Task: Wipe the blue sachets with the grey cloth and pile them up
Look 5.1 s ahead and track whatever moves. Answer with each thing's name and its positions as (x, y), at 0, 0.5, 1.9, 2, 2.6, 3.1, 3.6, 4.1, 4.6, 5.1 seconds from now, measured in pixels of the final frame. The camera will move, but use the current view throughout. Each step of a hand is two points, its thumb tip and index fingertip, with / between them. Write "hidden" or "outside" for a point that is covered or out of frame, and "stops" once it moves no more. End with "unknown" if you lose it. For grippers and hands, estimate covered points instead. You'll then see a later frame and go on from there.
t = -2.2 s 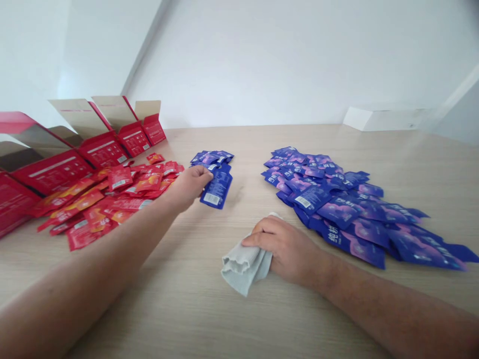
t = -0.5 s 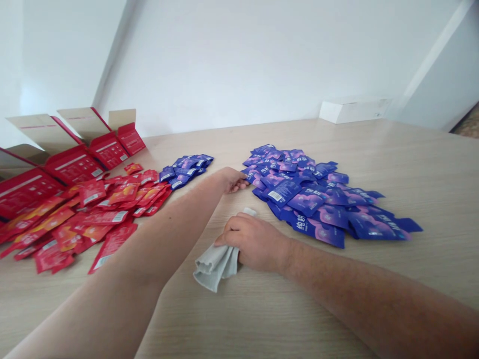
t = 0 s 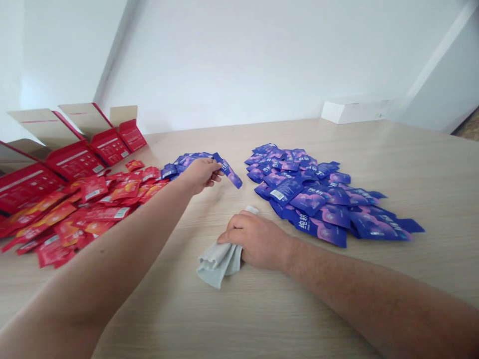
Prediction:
grey cloth: (221, 259) (214, 237) (212, 246) (207, 254) (201, 271) (206, 257) (200, 271) (201, 266) (205, 255) (201, 268)
blue sachet: (228, 171) hidden (240, 246) (239, 247) (233, 243) (237, 248) (232, 243) (232, 242) (235, 247) (231, 241)
right hand: (231, 247)/(219, 243) (227, 229)/(211, 215) (217, 242)/(209, 240) (215, 246)/(206, 244) (208, 259)/(201, 257) (212, 253)/(205, 249) (209, 260)/(202, 255) (209, 258)/(201, 254) (212, 251)/(204, 248) (210, 258)/(203, 253)

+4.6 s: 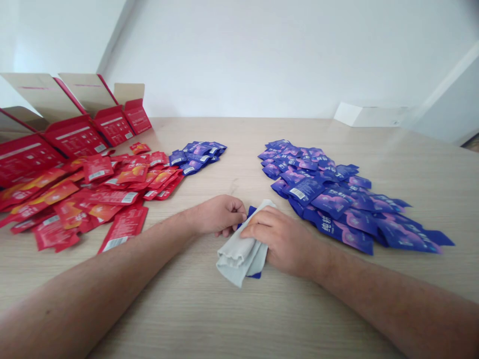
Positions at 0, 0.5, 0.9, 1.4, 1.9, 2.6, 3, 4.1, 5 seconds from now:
grey cloth: (242, 252) (240, 267) (239, 270) (240, 264) (243, 256) (243, 252) (243, 253) (243, 256) (239, 280)
blue sachet: (249, 243) (245, 237) (245, 237) (246, 237) (248, 242) (250, 243) (250, 243) (249, 243) (243, 236)
right hand: (250, 249)/(241, 244) (249, 256)/(240, 251) (249, 258)/(239, 252) (250, 256)/(240, 249) (251, 252)/(241, 246) (252, 249)/(241, 243) (252, 249)/(242, 243) (251, 252)/(241, 247) (248, 267)/(238, 262)

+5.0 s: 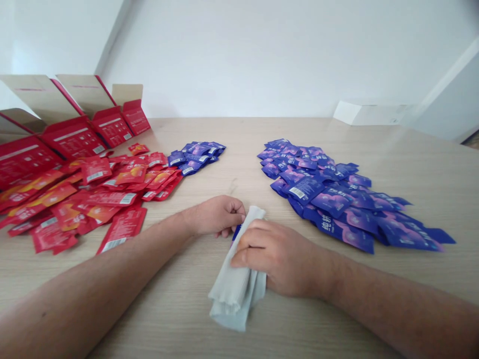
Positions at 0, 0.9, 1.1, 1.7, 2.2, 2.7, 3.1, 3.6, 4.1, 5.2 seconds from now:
grey cloth: (237, 281) (249, 233) (251, 223) (245, 242) (241, 262) (241, 271) (240, 275) (240, 269) (240, 257) (240, 263)
blue sachet: (241, 236) (258, 237) (250, 240) (248, 237) (244, 229) stops
right hand: (246, 268)/(236, 262) (264, 223)/(249, 216) (266, 217)/(251, 208) (251, 241)/(239, 237) (250, 253)/(238, 248) (250, 259)/(237, 255) (248, 264)/(238, 259) (249, 266)/(240, 258) (250, 249)/(238, 242) (250, 252)/(238, 245)

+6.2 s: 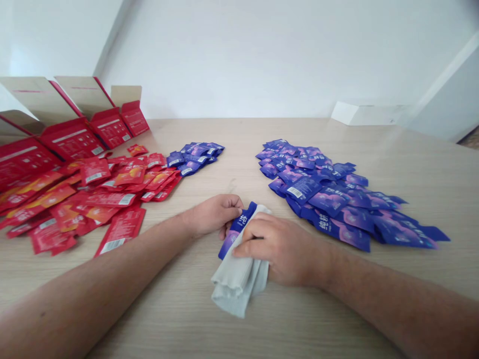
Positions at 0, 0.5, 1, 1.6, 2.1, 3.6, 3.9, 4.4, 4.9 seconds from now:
grey cloth: (240, 273) (235, 270) (238, 247) (238, 249) (244, 238) (234, 282) (237, 261) (239, 247) (241, 247)
blue sachet: (237, 230) (234, 232) (240, 237) (240, 238) (241, 242) (237, 232) (240, 229) (243, 242) (243, 242)
right hand: (246, 273)/(234, 266) (245, 256)/(233, 248) (249, 244)/(235, 235) (251, 239)/(237, 231) (252, 231)/(239, 224) (243, 265)/(230, 260) (246, 248)/(234, 242) (249, 239)/(236, 233) (251, 236)/(237, 230)

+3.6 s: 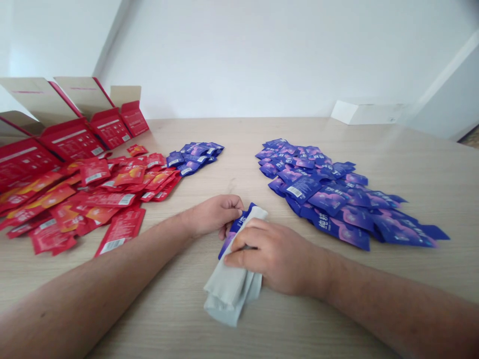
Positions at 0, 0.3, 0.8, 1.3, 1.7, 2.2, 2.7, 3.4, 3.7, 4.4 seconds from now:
grey cloth: (233, 280) (235, 259) (238, 246) (240, 246) (233, 263) (234, 280) (236, 274) (236, 259) (238, 258) (270, 199)
blue sachet: (236, 231) (239, 229) (242, 241) (242, 241) (240, 227) (236, 230) (238, 229) (234, 230) (239, 226) (231, 202)
left hand: (246, 214)/(243, 218) (246, 215)/(243, 219) (245, 216)/(243, 219) (245, 217)/(243, 219) (247, 215)/(243, 219) (247, 214)/(244, 218) (247, 214)/(244, 219) (246, 217)/(244, 221) (246, 216)/(243, 219) (229, 184)/(228, 187)
right hand: (241, 264)/(228, 258) (245, 247)/(233, 241) (247, 238)/(235, 232) (249, 235)/(236, 229) (244, 248)/(232, 243) (240, 267)/(228, 262) (243, 262)/(230, 256) (244, 248)/(233, 241) (250, 243)/(235, 235) (260, 202)/(251, 188)

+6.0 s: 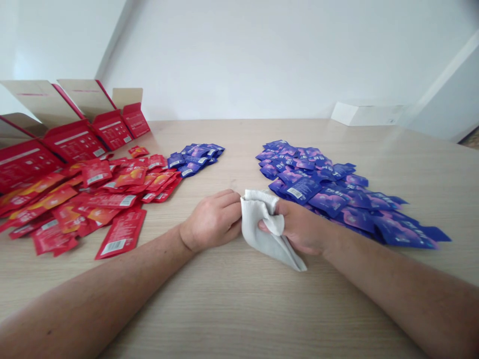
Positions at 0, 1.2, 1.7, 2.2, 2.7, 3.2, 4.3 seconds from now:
grey cloth: (267, 227) (275, 244) (247, 231) (243, 242) (238, 250) (237, 250) (239, 241)
left hand: (246, 221)/(250, 220) (245, 220)/(240, 223) (245, 224)/(239, 226) (245, 219)/(241, 225) (245, 218)/(242, 223) stops
right hand: (255, 230)/(256, 227) (272, 257)/(261, 255) (263, 223)/(247, 212) (254, 235)/(241, 229) (254, 241)/(241, 239) (254, 243)/(239, 237) (256, 238)/(240, 237)

